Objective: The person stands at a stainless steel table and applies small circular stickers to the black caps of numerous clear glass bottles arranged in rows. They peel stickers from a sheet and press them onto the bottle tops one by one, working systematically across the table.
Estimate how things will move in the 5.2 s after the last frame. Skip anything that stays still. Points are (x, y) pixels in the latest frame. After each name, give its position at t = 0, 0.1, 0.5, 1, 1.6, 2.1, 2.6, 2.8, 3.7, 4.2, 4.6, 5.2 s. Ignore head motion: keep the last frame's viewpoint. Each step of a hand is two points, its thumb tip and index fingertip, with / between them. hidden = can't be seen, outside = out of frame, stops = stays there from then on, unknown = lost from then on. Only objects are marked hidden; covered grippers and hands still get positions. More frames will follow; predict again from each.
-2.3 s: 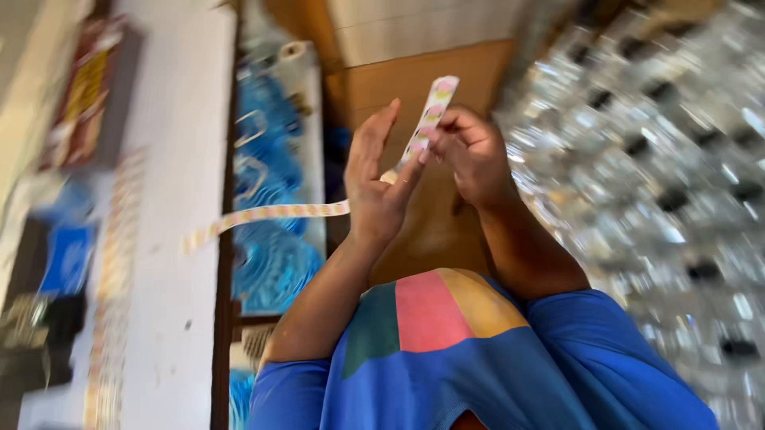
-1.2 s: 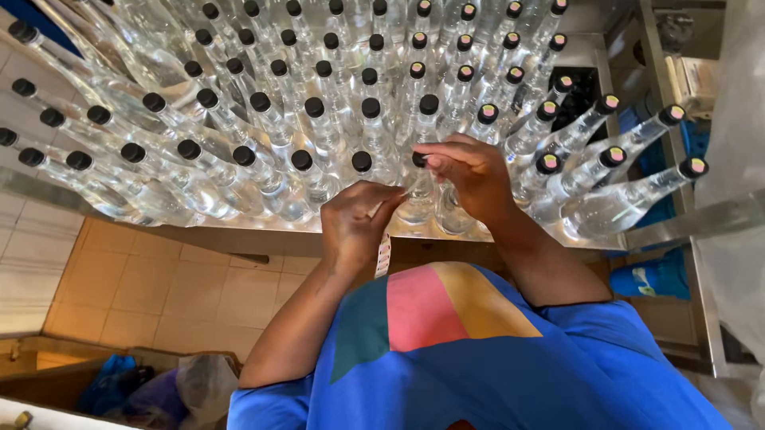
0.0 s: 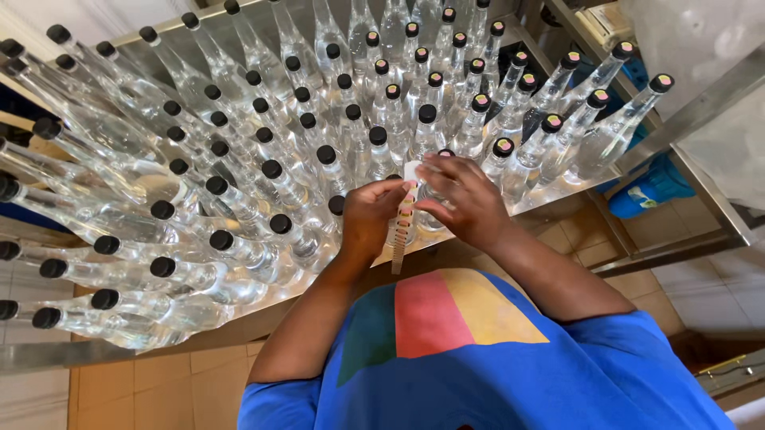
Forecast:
white strip of round stickers: (405, 213) (410, 220) (412, 213) (428, 193) (412, 180) (393, 190) (397, 199) (407, 210) (371, 197) (369, 215) (377, 219) (380, 183)
round pink and yellow sticker: hidden hidden hidden (436, 159) (432, 93) (427, 108) (426, 111) (425, 113) (425, 113) (425, 113) (425, 113) hidden
round pink and yellow sticker: hidden hidden hidden hidden hidden hidden hidden hidden (386, 167) (387, 182) stops
left hand: (407, 186)/(409, 184) (412, 193)/(412, 183) (421, 199)/(414, 169) (431, 166)/(422, 161) (417, 161)/(411, 153) (387, 167)/(377, 158) (392, 181)/(387, 178) (395, 187)/(393, 183) (371, 211)/(372, 199) (362, 210)/(361, 199) (371, 210)/(368, 200) (377, 205)/(375, 192)
right hand: (416, 194)/(423, 168) (408, 190)/(411, 170) (423, 184)/(417, 164) (435, 181)/(420, 152) (439, 97)/(431, 96) (451, 117)/(426, 110) (427, 146)/(413, 109) (395, 197)/(389, 175) (398, 178)/(389, 174) (391, 198)/(385, 187) (390, 212)/(384, 180) (392, 155)/(384, 153)

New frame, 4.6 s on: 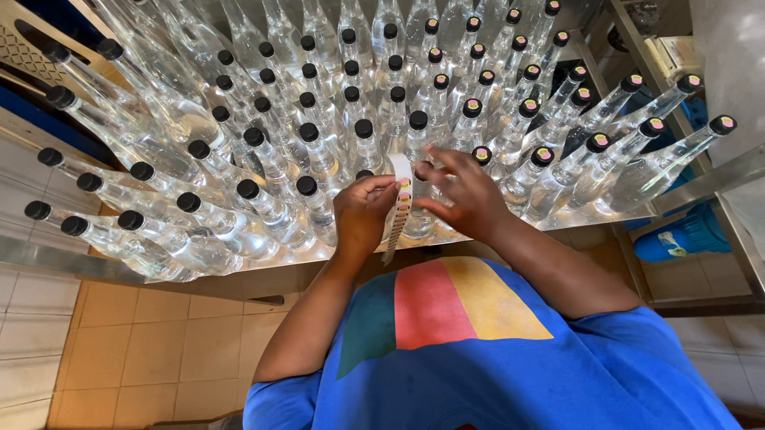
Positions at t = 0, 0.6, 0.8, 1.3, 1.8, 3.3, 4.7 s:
white strip of round stickers: (403, 198) (414, 164) (394, 177) (398, 171) (405, 168) (417, 144) (386, 150)
round pink and yellow sticker: hidden (418, 131) (425, 114) (419, 114) (421, 115) hidden hidden
left hand: (399, 187)/(399, 177) (406, 184)/(407, 171) (394, 177)/(390, 165) (400, 167)/(394, 156) (404, 160)/(397, 150) (414, 152)/(411, 131) (392, 152)/(381, 146)
right hand: (417, 193)/(419, 160) (433, 137)/(425, 134) (430, 119)/(425, 113) (437, 126)/(414, 116) (442, 124)/(414, 111) (422, 111)/(416, 111) (399, 106)/(386, 84)

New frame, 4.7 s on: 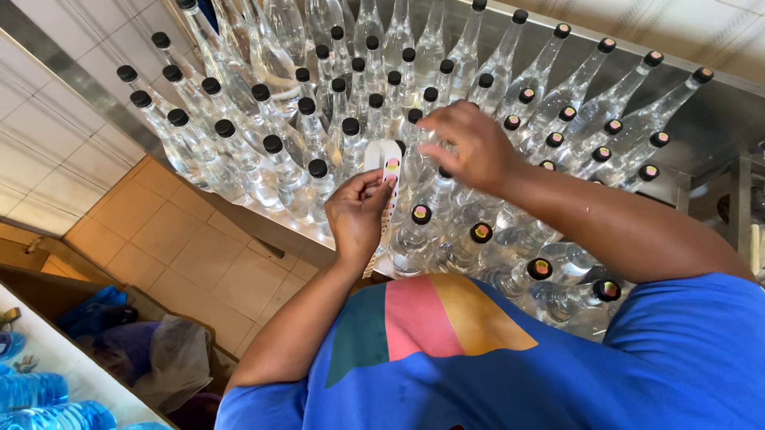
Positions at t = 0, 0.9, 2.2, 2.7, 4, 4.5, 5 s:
white strip of round stickers: (390, 179) (387, 170) (376, 176) (379, 184) (375, 168) (378, 156) (379, 157)
round pink and yellow sticker: (392, 165) (464, 94) hidden (475, 106) stops
round pink and yellow sticker: hidden hidden (378, 151) (385, 151) (490, 76) stops
round pink and yellow sticker: hidden hidden hidden hidden (378, 142) (380, 141) (447, 38)
left hand: (394, 183)/(388, 173) (389, 175)/(387, 165) (378, 159)/(378, 155) (389, 166)/(386, 153) (376, 153)/(374, 148) (382, 154)/(379, 142) (376, 157)/(375, 141)
right hand: (424, 148)/(422, 124) (470, 94)/(461, 89) (418, 129)/(422, 101) (385, 156)/(379, 150) (490, 97)/(496, 83) (377, 145)/(377, 135) (454, 29)/(445, 38)

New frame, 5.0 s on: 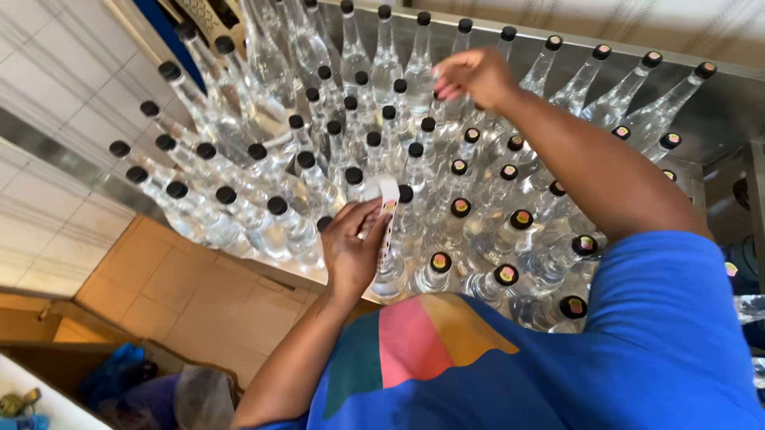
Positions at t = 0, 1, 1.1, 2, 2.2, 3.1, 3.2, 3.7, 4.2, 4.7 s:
white strip of round stickers: (388, 215) (379, 222) (375, 222) (395, 235) (364, 273) (367, 260) (370, 267) (334, 214) (316, 214) (340, 218)
round pink and yellow sticker: (439, 74) (512, 28) (512, 28) (512, 28) (512, 28) (512, 28) (512, 28) hidden hidden hidden
round pink and yellow sticker: hidden (380, 210) (373, 208) (409, 199) (387, 225) (384, 234) stops
round pink and yellow sticker: hidden hidden hidden hidden hidden (361, 225) (359, 238) (362, 193) (397, 186) (398, 186)
left hand: (385, 215)/(382, 199) (381, 220)/(376, 211) (376, 219)/(369, 212) (388, 248)/(388, 233) (351, 253)/(342, 241) (367, 243)/(356, 236) (371, 241)/(360, 234) (335, 224)/(337, 227) (321, 216)/(316, 211) (343, 205)/(343, 202)
right hand: (446, 65)/(437, 76) (520, 54)/(528, 56) (498, 48)/(510, 33) (418, 210)/(414, 203) (397, 239)/(387, 226) (385, 256)/(367, 230) (369, 259)/(355, 236) (369, 199)/(363, 193) (403, 199)/(397, 185) (362, 212)/(368, 172)

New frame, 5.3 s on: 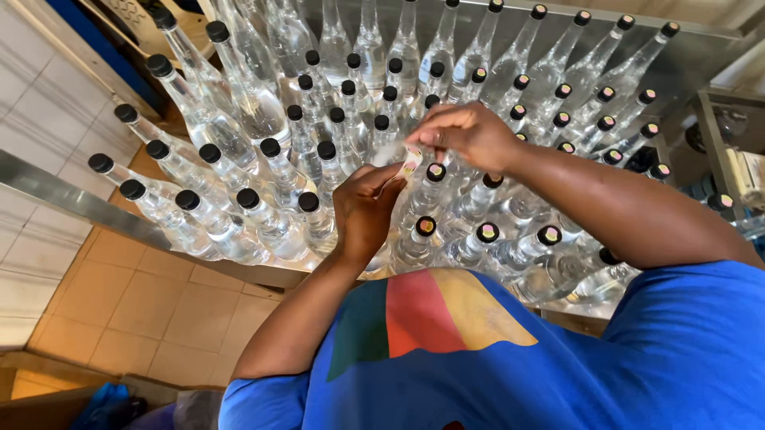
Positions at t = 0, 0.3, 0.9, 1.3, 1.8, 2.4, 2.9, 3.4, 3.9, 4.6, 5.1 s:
white strip of round stickers: (409, 165) (395, 160) (381, 172) (374, 166) (379, 159) (395, 165) (384, 172) (383, 175) (377, 178) (372, 197) (385, 203)
round pink and yellow sticker: (410, 142) (397, 119) (422, 120) (423, 128) hidden hidden (424, 130) stops
round pink and yellow sticker: hidden hidden (378, 167) (373, 163) (377, 154) (404, 126) (432, 93) (430, 101) stops
left hand: (403, 182)/(405, 167) (392, 180)/(386, 158) (383, 185)/(378, 171) (380, 179)/(376, 171) (385, 172)/(381, 165) (403, 178)/(396, 174) (389, 180)/(390, 180) (386, 179)/(389, 181) (383, 177)/(385, 175) (365, 167)/(367, 158) (386, 180)/(388, 173)
right hand: (423, 137)/(413, 139) (411, 154)/(404, 128) (440, 129)/(423, 122) (447, 137)/(426, 129) (407, 149)/(399, 125) (409, 125)/(404, 129) (431, 96)/(431, 90) (437, 103)/(427, 92) (439, 110)/(426, 100) (377, 186)/(368, 162) (386, 180)/(380, 167)

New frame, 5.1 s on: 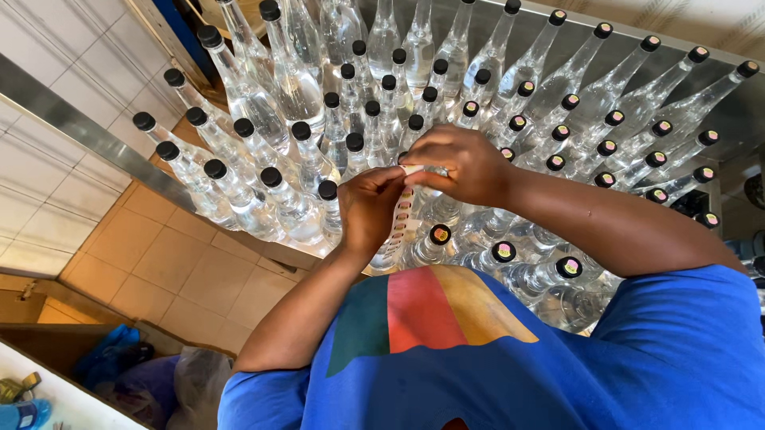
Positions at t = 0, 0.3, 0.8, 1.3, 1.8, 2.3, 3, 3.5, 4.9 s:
white strip of round stickers: (404, 201) (410, 167) (407, 191) (400, 194) (380, 203) (346, 169) (344, 154) (312, 160) (247, 133)
round pink and yellow sticker: (409, 170) (419, 143) (481, 72) (482, 75) (482, 75) (482, 75) (482, 75) hidden hidden
round pink and yellow sticker: hidden hidden hidden hidden (374, 166) (435, 57) outside hidden hidden
left hand: (410, 177)/(412, 171) (405, 178)/(413, 168) (407, 184)/(408, 174) (397, 181)/(400, 175) (378, 177)/(380, 164) (339, 181)/(342, 170) (343, 159)/(348, 156) (308, 142)/(312, 136) (247, 120)/(262, 111)
right hand: (409, 178)/(405, 164) (433, 140)/(423, 140) (497, 94)/(481, 66) (496, 100)/(486, 63) (371, 176)/(369, 162) (436, 48)/(435, 50) (525, 24)/outside (388, 41)/(389, 24) (463, 12)/outside

